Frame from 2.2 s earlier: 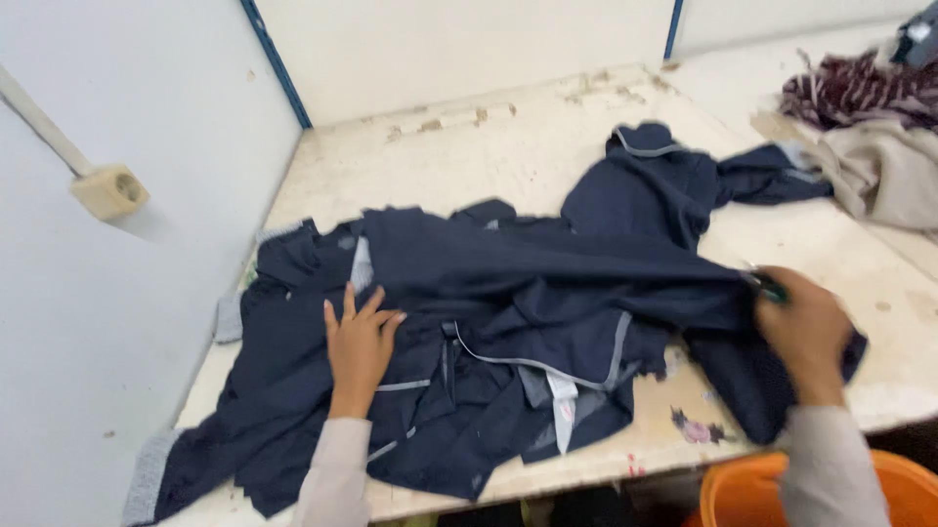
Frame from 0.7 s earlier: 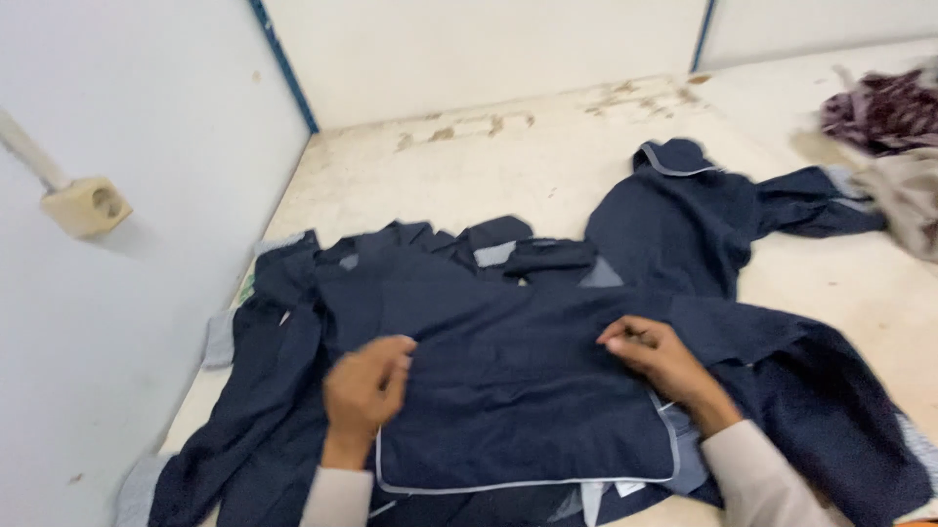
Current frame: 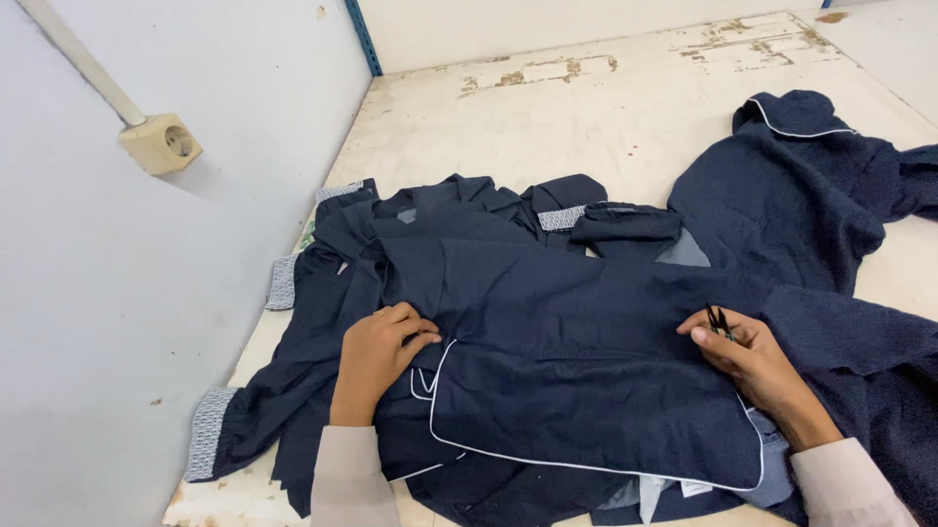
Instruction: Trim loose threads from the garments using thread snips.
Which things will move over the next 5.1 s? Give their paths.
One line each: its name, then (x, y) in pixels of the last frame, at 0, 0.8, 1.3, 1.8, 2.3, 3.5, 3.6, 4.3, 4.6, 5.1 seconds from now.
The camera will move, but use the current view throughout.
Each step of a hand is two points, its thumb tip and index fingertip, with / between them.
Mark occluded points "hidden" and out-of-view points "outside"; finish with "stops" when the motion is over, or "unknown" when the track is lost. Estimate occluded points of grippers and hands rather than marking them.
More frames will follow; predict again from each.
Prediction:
navy shirt with white piping: (594, 359) (605, 362) (609, 360) (621, 362) (620, 363) (618, 356) (618, 356) (619, 359) (634, 379) (636, 393)
green and black thread snips: (720, 324) (722, 329) (726, 331) (760, 346) (760, 362) (626, 325) (625, 326) (820, 372) (924, 421) (886, 409)
left hand: (439, 334)/(436, 334) (451, 339)/(449, 322) (433, 325)/(435, 326) (453, 363)/(461, 336) (453, 355)/(472, 344) (465, 360)/(475, 350) (469, 359)/(476, 349) (460, 356)/(478, 346) (416, 370)/(437, 359) (401, 355)/(411, 333)
right hand: (693, 332)/(680, 333) (694, 334)/(682, 339) (695, 338)/(687, 335) (711, 347)/(703, 347) (742, 372)/(715, 356) (614, 337)/(609, 331) (612, 337)/(605, 332) (775, 400)/(756, 344) (865, 402)/(862, 401) (839, 395)/(857, 388)

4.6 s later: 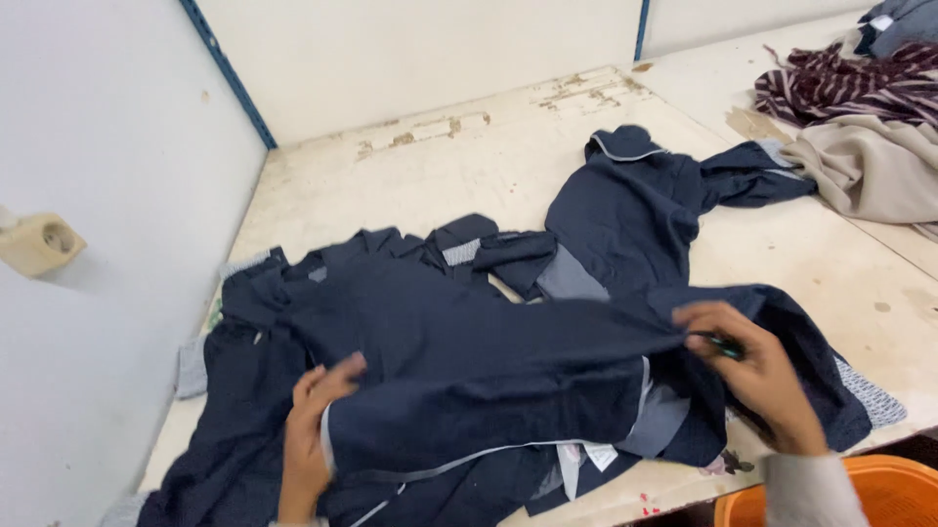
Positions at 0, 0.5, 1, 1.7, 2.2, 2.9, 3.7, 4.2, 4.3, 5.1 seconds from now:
navy shirt with white piping: (528, 366) (537, 381) (533, 384) (524, 382) (541, 374) (541, 380) (531, 386) (540, 378) stops
green and black thread snips: (724, 346) (709, 347) (566, 350) (572, 366) (673, 370) (613, 464) (649, 405) (598, 423) (573, 427) (542, 400)
left hand: (341, 404)/(360, 391) (327, 400)/(335, 377) (490, 368)/(483, 356) (466, 345)/(487, 366) (472, 353)/(452, 342) (512, 389)/(522, 398) (535, 419)/(527, 402) (536, 411)/(530, 398) (532, 413)/(532, 398) (531, 418)/(537, 398)
right hand: (689, 342)/(687, 343) (677, 344)/(690, 337) (554, 370)/(555, 345) (566, 375)/(565, 346) (634, 366)/(631, 363) (559, 445)/(559, 419) (613, 390)/(603, 390) (573, 392)/(565, 386) (549, 399)/(541, 390) (556, 396)/(550, 388)

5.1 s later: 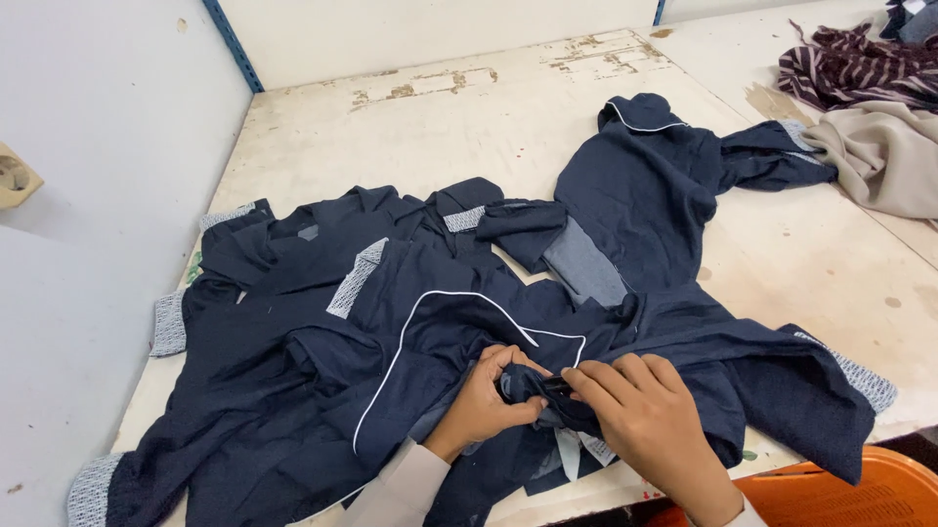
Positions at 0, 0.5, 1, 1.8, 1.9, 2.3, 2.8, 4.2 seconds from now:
navy shirt with white piping: (550, 359) (544, 357) (544, 357) (539, 354) (540, 355) (541, 352) (543, 356) (527, 378)
green and black thread snips: (560, 386) (560, 382) (552, 379) (563, 375) (564, 370) (568, 369) (610, 402) (644, 413)
left hand: (540, 402)/(548, 381) (551, 400)/(544, 380) (540, 404)/(545, 377) (541, 406)/(544, 375) (541, 406)/(546, 374) (542, 406)/(540, 379) (548, 414)/(545, 382) (394, 415)/(359, 408)
right hand: (575, 383)/(569, 374) (576, 378)/(565, 371) (589, 371)/(558, 372) (573, 377)/(564, 367) (570, 379)/(563, 363) (556, 375)/(551, 368) (580, 443)/(596, 372) (611, 419)/(610, 402)

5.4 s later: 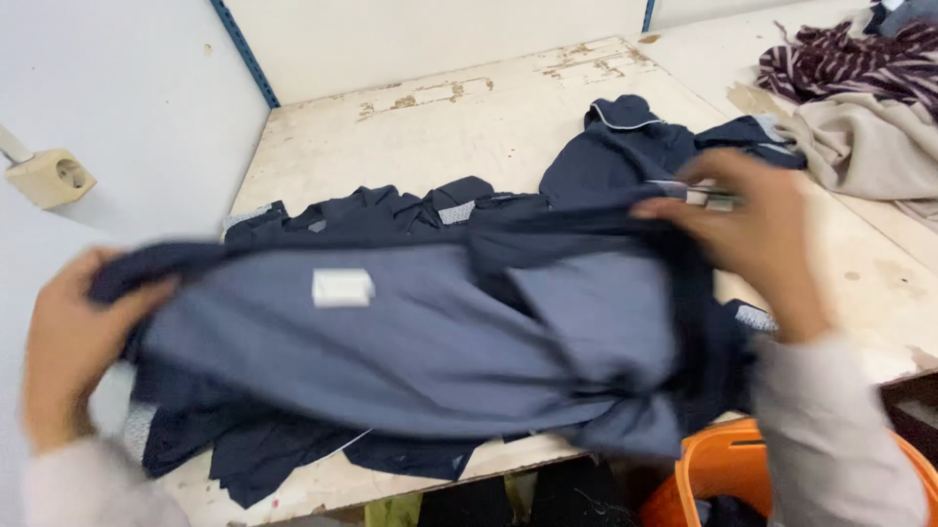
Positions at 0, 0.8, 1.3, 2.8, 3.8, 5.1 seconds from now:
navy shirt with white piping: (462, 322) (500, 305) (495, 284) (477, 329) (465, 330) (463, 333)
green and black thread snips: (711, 196) (708, 226) (696, 195) (580, 372) hidden hidden
left hand: (175, 299)/(149, 274) (498, 321)/(510, 314) (310, 237)/(339, 224) (521, 355)/(514, 359) (504, 361)/(506, 355) (511, 367)/(506, 363)
right hand: (657, 213)/(696, 187) (659, 202)/(660, 212) (666, 182)/(691, 213) (547, 362)/(561, 371) (520, 373)/(551, 377) (520, 367)/(560, 381)

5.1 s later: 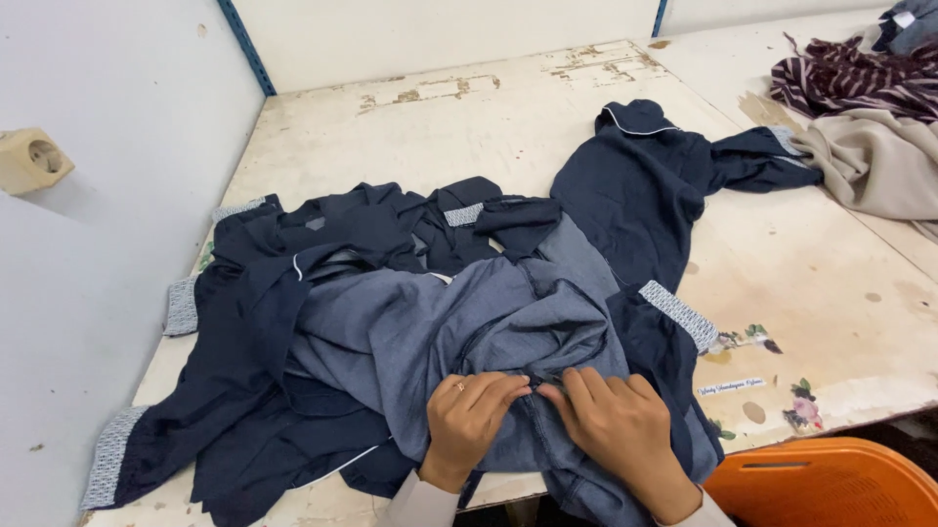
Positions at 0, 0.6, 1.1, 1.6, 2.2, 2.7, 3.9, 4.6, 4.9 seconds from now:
navy shirt with white piping: (476, 348) (479, 349) (480, 355) (487, 367) (481, 361) (473, 364) (476, 365) (486, 361) (483, 372)
green and black thread snips: hidden hidden (571, 382) (580, 502) outside hidden (586, 433) (545, 316) (560, 333)
left hand: (530, 388)/(525, 383) (512, 386)/(510, 379) outside (548, 451)/(518, 444) (476, 443)/(497, 474) (478, 433)/(491, 469) (524, 438)/(515, 406) (505, 318)/(491, 316) (520, 350)/(481, 345)
right hand: (539, 387)/(583, 403) (522, 397)/(565, 415) (561, 391)/(547, 367) (575, 440)/(587, 457) (567, 487)/(527, 458) (568, 482)/(587, 455) (570, 447)/(578, 406) (518, 315)/(516, 317) (525, 335)/(535, 345)

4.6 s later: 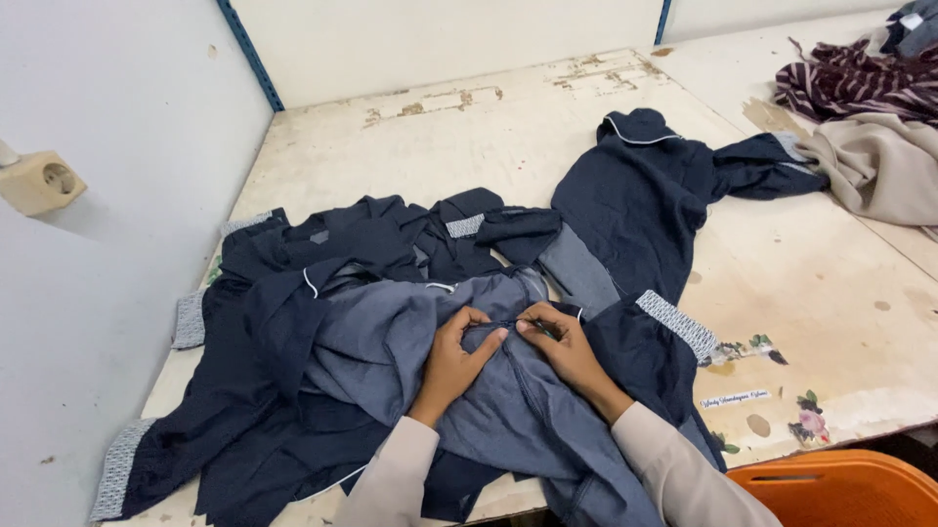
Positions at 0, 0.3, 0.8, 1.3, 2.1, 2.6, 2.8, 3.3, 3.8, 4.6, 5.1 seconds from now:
navy shirt with white piping: (484, 373) (480, 384) (486, 384) (485, 387) (484, 385) (487, 387) (489, 386) (482, 387) (469, 391) (475, 395) (475, 400)
green and black thread snips: (542, 328) (557, 345) (553, 345) (554, 344) (553, 343) (553, 343) (553, 343) (550, 340) (548, 342) (551, 340) (557, 343)
left hand: (502, 331)/(488, 328) (516, 363)/(478, 357) (517, 371)/(477, 353) (519, 373)/(480, 354) (520, 373)/(482, 356) (520, 374)/(482, 356) (520, 374)/(482, 356) (519, 371)/(483, 356) (516, 372)/(482, 354) (513, 374)/(482, 357) (508, 372)/(478, 357)
right hand: (515, 327)/(514, 329) (522, 347)/(533, 357) (522, 347)/(531, 359) (524, 347)/(530, 360) (525, 346)/(531, 359) (525, 347)/(533, 358) (525, 347)/(532, 359) (523, 346)/(529, 354) (522, 345)/(526, 355) (526, 348)/(526, 356) (529, 348)/(527, 351)

